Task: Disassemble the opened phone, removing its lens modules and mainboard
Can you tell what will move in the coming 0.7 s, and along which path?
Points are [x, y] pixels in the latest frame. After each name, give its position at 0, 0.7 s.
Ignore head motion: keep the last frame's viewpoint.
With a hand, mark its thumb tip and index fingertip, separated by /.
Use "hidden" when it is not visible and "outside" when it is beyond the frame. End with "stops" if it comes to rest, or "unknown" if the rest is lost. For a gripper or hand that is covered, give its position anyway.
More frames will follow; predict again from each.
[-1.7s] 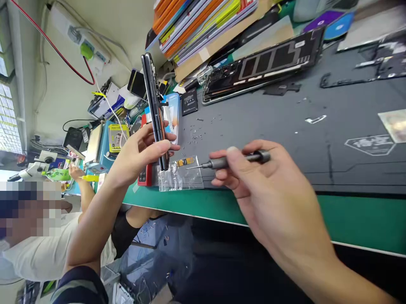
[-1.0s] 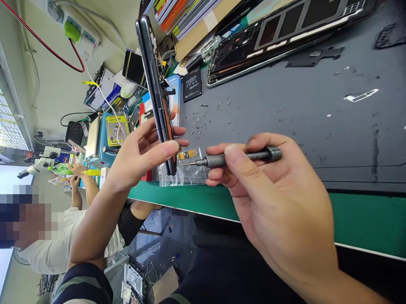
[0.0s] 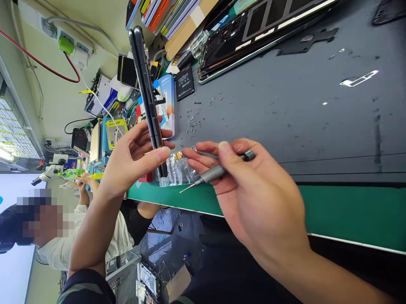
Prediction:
opened phone with orange and black battery: [150, 103] [138, 100]
gray precision screwdriver: [219, 171] [217, 156]
right hand: [217, 136]/[233, 152] [205, 145]/[234, 145]

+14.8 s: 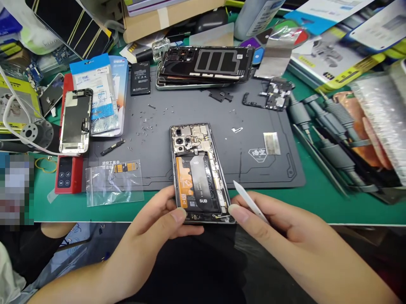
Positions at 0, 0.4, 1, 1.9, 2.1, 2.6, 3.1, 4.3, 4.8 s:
white plastic pry stick: [252, 205] [255, 211] [266, 208] [288, 201] [287, 199] [285, 210] [285, 214] [283, 203] [285, 207]
left hand: [188, 204]/[194, 184] [212, 202]/[211, 189] [220, 206]/[206, 199] [217, 205]/[205, 199] stops
right hand: [224, 203]/[242, 229] [239, 212]/[244, 224] unknown

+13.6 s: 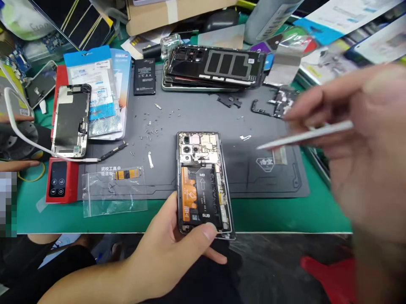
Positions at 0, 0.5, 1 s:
white plastic pry stick: [308, 135] [312, 191] [295, 194]
left hand: [226, 221]/[215, 203] [226, 211]/[214, 199] [221, 216]/[213, 204]
right hand: [349, 99]/[288, 128] [275, 179]/[272, 179] [255, 179]/[262, 187]

